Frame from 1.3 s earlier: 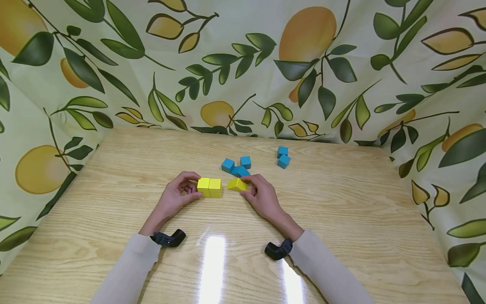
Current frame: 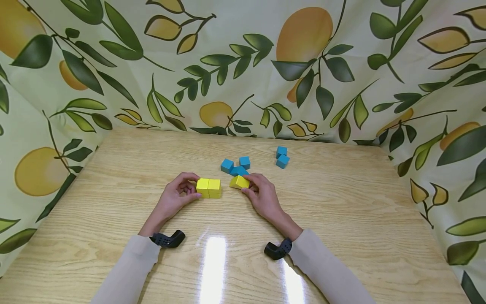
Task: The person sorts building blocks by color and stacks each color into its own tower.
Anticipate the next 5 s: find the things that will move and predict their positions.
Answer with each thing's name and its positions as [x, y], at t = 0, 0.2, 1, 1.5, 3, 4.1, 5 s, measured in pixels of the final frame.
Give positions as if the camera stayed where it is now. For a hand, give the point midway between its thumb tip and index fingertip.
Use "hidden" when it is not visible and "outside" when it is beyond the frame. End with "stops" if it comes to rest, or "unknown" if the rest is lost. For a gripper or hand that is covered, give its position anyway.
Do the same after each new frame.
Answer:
yellow triangular block: [239, 182] [238, 182] [235, 174] [226, 174] [208, 181] stops
left hand: [199, 188] [200, 188] [200, 188] [199, 188] [199, 188] [200, 187] [193, 199]
right hand: [244, 183] [244, 183] [242, 175] [232, 175] [213, 183] [213, 182] [247, 182]

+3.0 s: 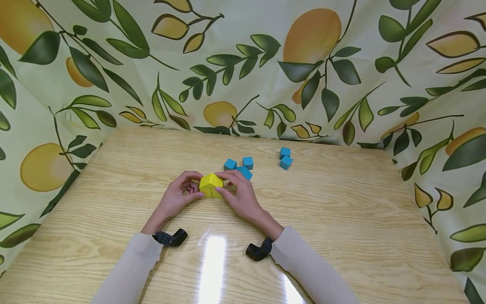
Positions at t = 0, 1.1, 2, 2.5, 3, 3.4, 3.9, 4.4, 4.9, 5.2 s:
blue cube: [286, 163] [286, 163] [286, 163] [286, 163] [286, 163] [287, 162] [286, 161] [281, 167] [273, 174] [272, 177]
left hand: [203, 187] [203, 187] [197, 199] [239, 223] [268, 211] [274, 191] [275, 177] stops
right hand: [216, 183] [217, 182] [251, 183] [285, 177] [295, 167] [294, 163] [293, 162] [287, 167] [280, 174] [278, 178]

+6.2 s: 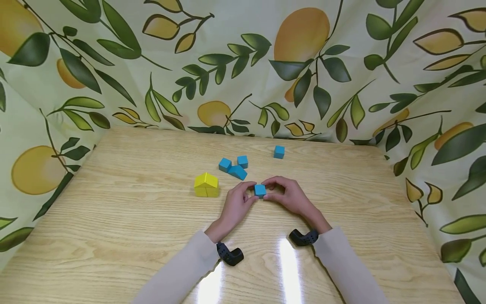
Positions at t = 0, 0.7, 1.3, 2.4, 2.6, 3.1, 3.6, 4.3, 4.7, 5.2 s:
blue cube: [242, 161] [242, 161] [242, 161] [242, 161] [242, 161] [242, 161] [244, 161] [257, 168] [265, 177] [266, 188]
right hand: [265, 192] [263, 194] [268, 179] [254, 162] [251, 161] [245, 160] [247, 161] [261, 167] [270, 177] [270, 189]

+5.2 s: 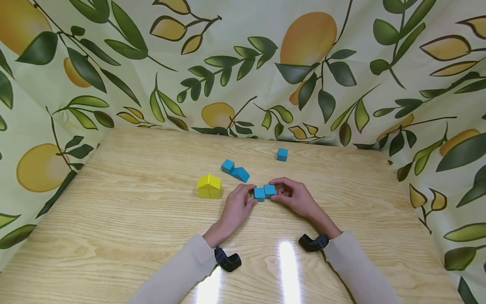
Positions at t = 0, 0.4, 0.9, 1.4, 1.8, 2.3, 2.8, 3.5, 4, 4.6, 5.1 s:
blue cube: [228, 166] [228, 166] [228, 166] [228, 166] [228, 166] [228, 166] [228, 166] [227, 166] [240, 164] [252, 165] [257, 169]
right hand: [274, 191] [273, 194] [272, 194] [272, 193] [274, 178] [261, 161] [240, 161] [234, 165] [241, 163] [253, 165] [259, 170]

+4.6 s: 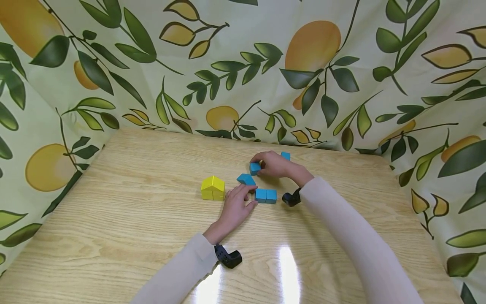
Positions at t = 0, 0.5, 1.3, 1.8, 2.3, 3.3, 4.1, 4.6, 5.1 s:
blue cube: [255, 168] [261, 172] [266, 174] [267, 184] [264, 190] stops
right hand: [256, 168] [262, 173] [268, 175] [269, 185] [266, 191] [265, 192] [268, 191] stops

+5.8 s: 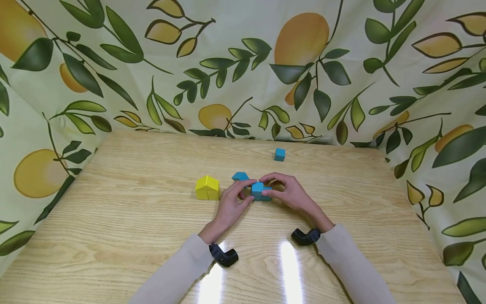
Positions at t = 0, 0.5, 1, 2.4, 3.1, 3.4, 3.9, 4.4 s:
blue cube: [279, 155] [279, 155] [279, 155] [279, 155] [278, 157] [279, 159] [282, 164] [278, 174]
right hand: [264, 188] [264, 188] [272, 176] [287, 151] [284, 156] [284, 158] [287, 163] [283, 175]

